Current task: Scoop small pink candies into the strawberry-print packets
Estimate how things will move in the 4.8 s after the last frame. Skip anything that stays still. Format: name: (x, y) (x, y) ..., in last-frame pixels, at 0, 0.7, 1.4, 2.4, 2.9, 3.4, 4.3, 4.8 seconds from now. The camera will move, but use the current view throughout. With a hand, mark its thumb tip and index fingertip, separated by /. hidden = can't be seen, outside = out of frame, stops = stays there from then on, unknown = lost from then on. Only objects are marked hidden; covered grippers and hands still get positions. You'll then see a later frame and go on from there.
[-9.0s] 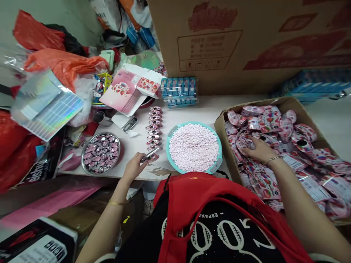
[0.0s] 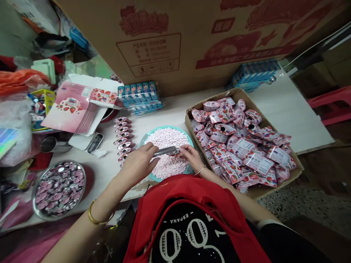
narrow metal scoop: (165, 151) (137, 114) (151, 144) (164, 156) (168, 155) (153, 156) (165, 154) (164, 153)
strawberry-print packet: (177, 152) (135, 119) stops
strawberry-print packet: hidden hidden (205, 136) (190, 151) (181, 154) (181, 141) (182, 150) (178, 153)
left hand: (158, 157)/(158, 153) (134, 118)/(134, 115) (146, 149)/(146, 145) (158, 161)/(158, 157) (158, 158)/(160, 158) (148, 159)/(149, 158) (158, 159)/(159, 155) (152, 157)/(154, 159)
right hand: (181, 149)/(181, 148) (201, 138)/(202, 130) (203, 140)/(210, 139) (188, 158)/(190, 149) (184, 158)/(178, 151) (178, 147)/(182, 140) (181, 154)/(181, 147) (179, 157)/(177, 150)

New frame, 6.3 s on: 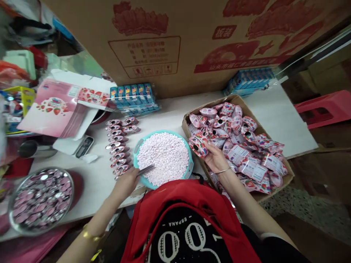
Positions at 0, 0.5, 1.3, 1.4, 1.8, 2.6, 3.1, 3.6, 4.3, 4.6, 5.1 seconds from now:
narrow metal scoop: (145, 170) (157, 163) (166, 164) (162, 160) (157, 160) (164, 162) (163, 159) (141, 127) (141, 163) (155, 166) (162, 162)
strawberry-print packet: (199, 146) (193, 157) (177, 160) (178, 158) (176, 150) (177, 156) (177, 158) (140, 132) (132, 134) stops
strawberry-print packet: hidden hidden hidden hidden hidden hidden hidden (214, 137) (212, 144) (177, 163) (185, 155)
left hand: (141, 174)/(143, 172) (159, 165)/(159, 162) (153, 167)/(156, 168) (148, 166)/(150, 166) (157, 162)/(158, 160) (156, 167)/(156, 164) (157, 166)/(157, 160) (140, 136)/(137, 128) (134, 167)/(136, 165) (155, 169)/(157, 167) (155, 170)/(155, 165)
right hand: (203, 143)/(201, 139) (191, 165)/(194, 153) (178, 164)/(176, 157) (179, 163)/(178, 155) (174, 156)/(176, 148) (179, 161)/(179, 154) (175, 163)/(176, 156) (211, 138)/(211, 128) (213, 141)/(213, 137) (176, 155)/(177, 155) (183, 160)/(184, 153)

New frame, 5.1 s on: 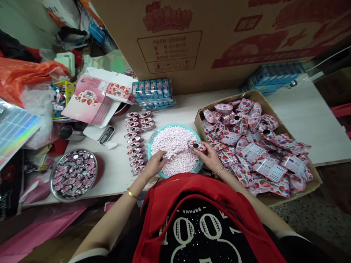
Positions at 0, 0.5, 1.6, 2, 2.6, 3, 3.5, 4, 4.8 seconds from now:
narrow metal scoop: (174, 152) (176, 151) (176, 152) (178, 151) (186, 148) (148, 124) (152, 134) (172, 152) (179, 154)
strawberry-print packet: (197, 146) (188, 152) (197, 146) (189, 152) (188, 150) (148, 129) stops
strawberry-print packet: hidden hidden hidden hidden hidden (228, 136) (231, 136) (206, 151) (189, 153)
left hand: (167, 158)/(167, 154) (166, 154)/(170, 149) (169, 156)/(169, 152) (168, 154)/(169, 154) (179, 153)/(179, 146) (146, 130)/(144, 126) (147, 139)/(147, 135) (173, 156)/(175, 155) (170, 155)/(171, 154)
right hand: (195, 150)/(196, 144) (187, 156)/(183, 148) (196, 151)/(197, 143) (189, 155)/(185, 147) (186, 152)/(185, 143) (229, 142)/(229, 130) (236, 133)/(229, 130) (209, 153)/(207, 152) (191, 157)/(187, 148)

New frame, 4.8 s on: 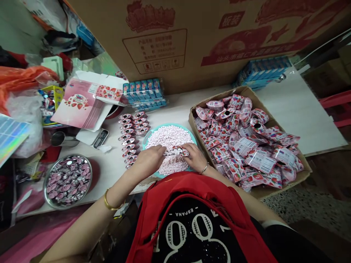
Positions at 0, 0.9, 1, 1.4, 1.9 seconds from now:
strawberry-print packet: (183, 152) (182, 145) (186, 144) (183, 150) (181, 152)
left hand: (163, 155)/(164, 154) (169, 155)/(171, 151) (167, 156)/(168, 151) (162, 157)/(164, 152) (161, 155)/(163, 155)
right hand: (185, 156)/(180, 147) (180, 148)/(182, 144) (183, 149)/(185, 142) (183, 154)/(181, 145) (181, 155)/(177, 146)

